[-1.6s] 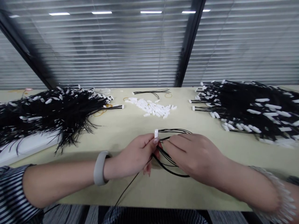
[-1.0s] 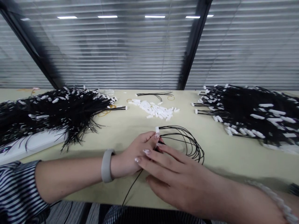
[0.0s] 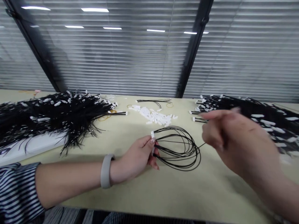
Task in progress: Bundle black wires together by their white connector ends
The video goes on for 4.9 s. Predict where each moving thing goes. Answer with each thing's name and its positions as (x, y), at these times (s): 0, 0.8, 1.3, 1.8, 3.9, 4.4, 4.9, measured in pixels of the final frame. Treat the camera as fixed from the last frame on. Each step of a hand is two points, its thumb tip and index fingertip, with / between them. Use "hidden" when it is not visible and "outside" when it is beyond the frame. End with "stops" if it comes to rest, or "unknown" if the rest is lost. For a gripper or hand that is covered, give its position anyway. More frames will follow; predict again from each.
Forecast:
black wire bundle with white connectors: (178, 148) (176, 159) (177, 161) (176, 165) hidden hidden hidden
black wire bundle with white connector: (115, 114) (115, 114) (115, 114) (115, 114) hidden (116, 106) hidden
left hand: (156, 138)/(158, 147) (158, 141)/(159, 151) (160, 142)/(160, 153) (163, 147)/(163, 158) (132, 112)/(137, 106) (129, 103)/(126, 99) unknown

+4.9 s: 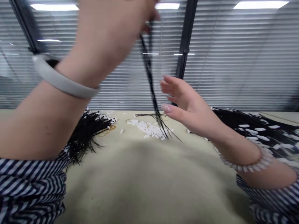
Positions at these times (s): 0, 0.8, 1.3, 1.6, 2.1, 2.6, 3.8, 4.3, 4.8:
black wire bundle with white connector: (150, 78) (167, 162) (167, 158) (173, 165) (169, 177) (167, 180) (169, 180) (168, 183) (176, 187)
small white plastic connector: hidden hidden (146, 130) (149, 135) (155, 162) (154, 169) (151, 174) (154, 176) (154, 169)
left hand: outside (157, 156)/(156, 159) (155, 159)/(150, 158) (156, 168)/(154, 164) (161, 178)/(158, 173) (159, 173)/(159, 181) (154, 180)/(160, 180) (159, 181)/(158, 187) (162, 178)/(159, 188)
right hand: (160, 107)/(161, 80) (173, 175)/(164, 165) (145, 138)/(146, 137) (149, 138)/(146, 135) (154, 158)/(157, 160) (151, 161)/(157, 167) (173, 174)/(170, 179) (168, 176)/(174, 184) (170, 172)/(172, 178)

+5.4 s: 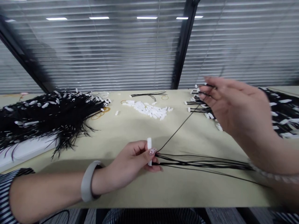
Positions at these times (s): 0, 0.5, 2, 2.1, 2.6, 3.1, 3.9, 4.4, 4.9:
black wire bundle with white connector: (194, 162) (183, 164) (174, 157) (173, 158) (183, 159) (190, 160) (178, 162) (179, 165) (179, 170)
small white plastic connector: (149, 144) (149, 143) (146, 139) (146, 138) (148, 139) (151, 144) (152, 145) (152, 148) (153, 150)
left hand: (157, 151)/(155, 156) (157, 152)/(157, 157) (153, 144)/(156, 150) (153, 144)/(156, 151) (156, 144)/(155, 151) (160, 151)/(159, 156) (160, 154)/(160, 160) (161, 156)/(160, 164) (163, 157)/(161, 169)
right hand: (216, 88)/(210, 85) (174, 138)/(170, 143) (171, 151)/(176, 156) (168, 152)/(173, 159) (184, 131)/(181, 133) (214, 104)/(212, 81) (175, 140)/(187, 153) (171, 143)/(179, 154) (166, 145)/(169, 155)

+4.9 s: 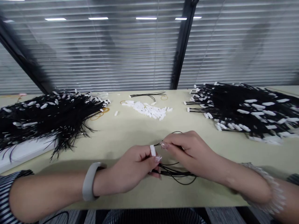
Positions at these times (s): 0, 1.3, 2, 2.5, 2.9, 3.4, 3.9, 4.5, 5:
black wire bundle with white connector: (178, 170) (187, 162) (182, 160) (184, 151) (178, 145) (181, 161) (181, 164) stops
small white plastic connector: (153, 151) (148, 140) (148, 139) (144, 135) (140, 132) (149, 142) (149, 143) stops
left hand: (162, 157)/(160, 169) (155, 147)/(157, 153) (156, 143)/(155, 152) (151, 139)/(150, 145) (146, 134)/(147, 141) (158, 149)/(156, 157) (158, 151)/(156, 159) (158, 151)/(156, 161) (158, 153)/(157, 161)
right hand: (166, 145)/(169, 155) (163, 161)/(173, 169) (178, 142)/(176, 147) (205, 109)/(195, 96) (221, 111)/(207, 85) (174, 137)/(182, 147) (174, 146)/(187, 155) (174, 144)/(181, 153) (174, 147)/(180, 155)

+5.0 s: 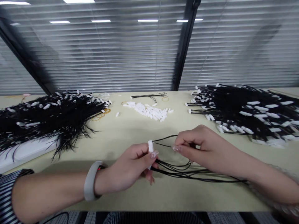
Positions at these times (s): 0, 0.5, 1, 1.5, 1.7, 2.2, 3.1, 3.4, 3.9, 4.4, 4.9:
black wire bundle with white connector: (182, 167) (182, 172) (183, 176) (182, 161) (182, 156) (174, 154) (149, 143) (151, 141) (164, 147) (165, 155) (162, 158)
small white plastic connector: (151, 146) (152, 150) (153, 153) (147, 142) (146, 140) (145, 138) (131, 137) (132, 139) (133, 138) (136, 143) (138, 143)
left hand: (159, 154)/(157, 163) (162, 158)/(159, 169) (163, 160)/(156, 172) (157, 148)/(155, 156) (155, 145)/(153, 152) (153, 144)/(153, 150) (138, 141)/(138, 150) (140, 144)/(139, 152) (141, 141)/(141, 150) (146, 148)/(146, 157) (147, 149)/(147, 158)
right hand: (175, 149)/(181, 158) (170, 147)/(175, 156) (169, 147)/(168, 154) (175, 138)/(175, 142) (183, 125)/(183, 128) (178, 149)/(194, 159) (148, 149)/(154, 159) (150, 153)/(155, 163) (176, 107)/(170, 102) (166, 123)/(164, 124) (161, 134)/(170, 142)

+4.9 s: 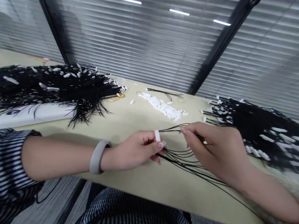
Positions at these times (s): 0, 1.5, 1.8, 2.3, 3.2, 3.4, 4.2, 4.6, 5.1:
black wire bundle with white connector: (182, 157) (187, 156) (187, 150) (187, 147) (182, 137) (184, 139) (183, 168) (184, 168) (187, 164)
small white plastic connector: (157, 136) (157, 135) (154, 129) (152, 126) (148, 123) (149, 124) (161, 145) (161, 145) (166, 138)
left hand: (168, 144)/(164, 153) (166, 141)/(162, 151) (164, 134)/(162, 144) (163, 132)/(160, 141) (157, 126)/(156, 134) (159, 129)/(158, 137) (169, 153)/(162, 164) (169, 154)/(162, 164) (176, 146)/(166, 153)
right hand: (186, 133)/(194, 144) (188, 124)/(187, 128) (189, 126)/(189, 132) (172, 147)/(185, 156) (243, 102)/(235, 94) (212, 128)/(204, 117) (184, 149)/(183, 153) (184, 149)/(181, 155) (181, 137)/(182, 147)

